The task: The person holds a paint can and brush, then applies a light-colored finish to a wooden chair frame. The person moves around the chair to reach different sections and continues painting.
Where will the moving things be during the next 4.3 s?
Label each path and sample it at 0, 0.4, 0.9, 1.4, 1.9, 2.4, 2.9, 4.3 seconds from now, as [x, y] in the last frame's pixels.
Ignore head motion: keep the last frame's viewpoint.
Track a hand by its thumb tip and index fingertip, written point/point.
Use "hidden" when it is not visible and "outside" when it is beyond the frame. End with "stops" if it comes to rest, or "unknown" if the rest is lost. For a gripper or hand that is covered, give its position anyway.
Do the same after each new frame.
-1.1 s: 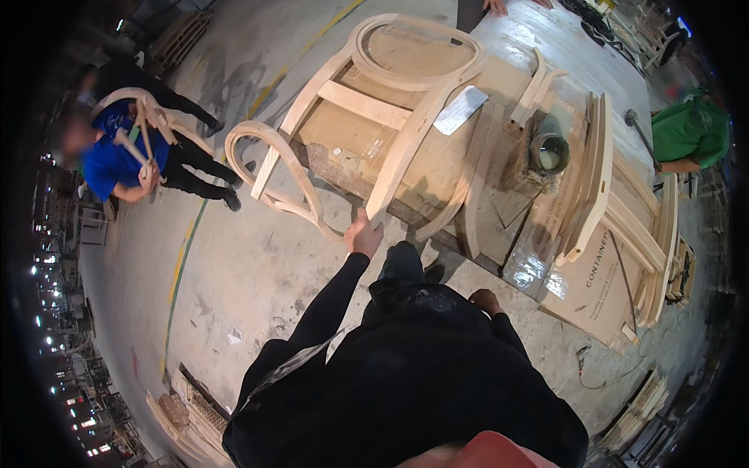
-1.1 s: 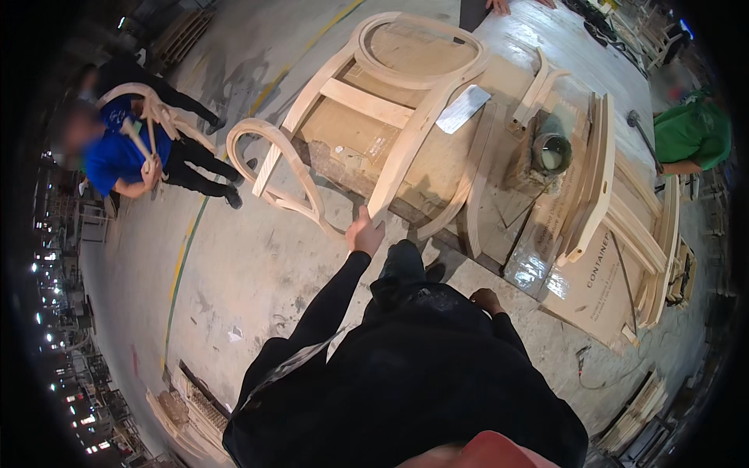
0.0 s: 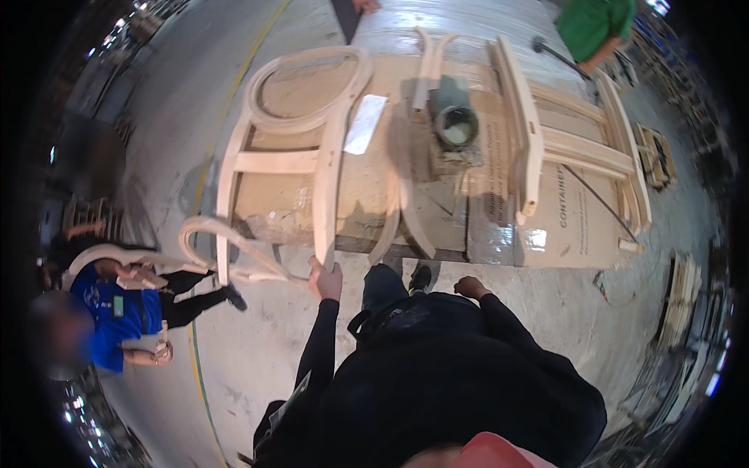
right hand: [454, 291]/[457, 290] [463, 291]/[465, 289] [465, 287]/[467, 284] [464, 288]/[467, 285] [463, 287]/[467, 283] [461, 291]/[462, 289] [455, 295]/[456, 293] [455, 266]/[450, 263]

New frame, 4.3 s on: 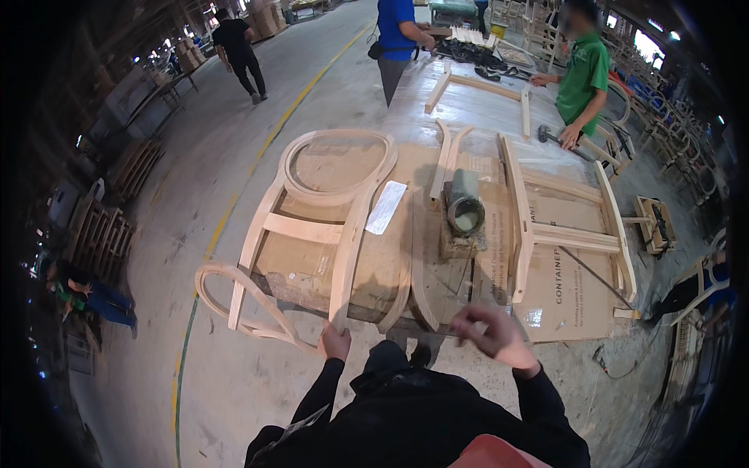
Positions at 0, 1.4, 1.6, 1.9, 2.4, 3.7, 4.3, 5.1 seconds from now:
paint can with flat green handle: [465, 212] [465, 212] [465, 212] [465, 212] [465, 212] [492, 207] stops
thin wooden brush stick: [472, 275] [472, 275] [472, 275] [472, 275] [472, 275] [540, 216] stops
left hand: [346, 330]/[333, 327] [347, 331]/[331, 323] [344, 330]/[330, 323] [348, 307]/[324, 299] [454, 184]/[444, 172] [486, 186]/[483, 193] stops

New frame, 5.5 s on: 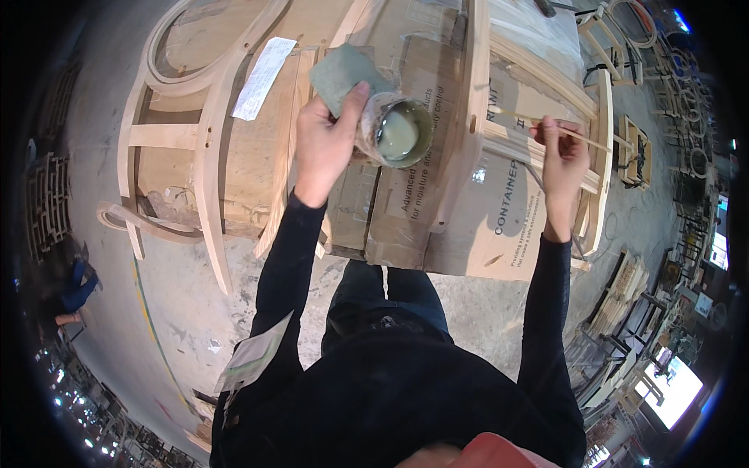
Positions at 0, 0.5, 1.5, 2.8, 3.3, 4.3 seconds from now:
paint can with flat green handle: [385, 122] [371, 143] [357, 146] [562, 182] [598, 210] [581, 222]
thin wooden brush stick: [550, 128] [524, 129] [505, 106] [615, 224] [623, 238] [633, 209]
left hand: [365, 90]/[364, 100] [345, 111]/[351, 115] [328, 113]/[336, 117] [562, 151]/[547, 150] [606, 189]/[592, 188] [587, 200]/[580, 198]
right hand: [549, 121]/[547, 123] [517, 124]/[522, 128] [495, 106]/[502, 110] [603, 218]/[605, 217] [628, 234]/[622, 231] [631, 204]/[628, 203]

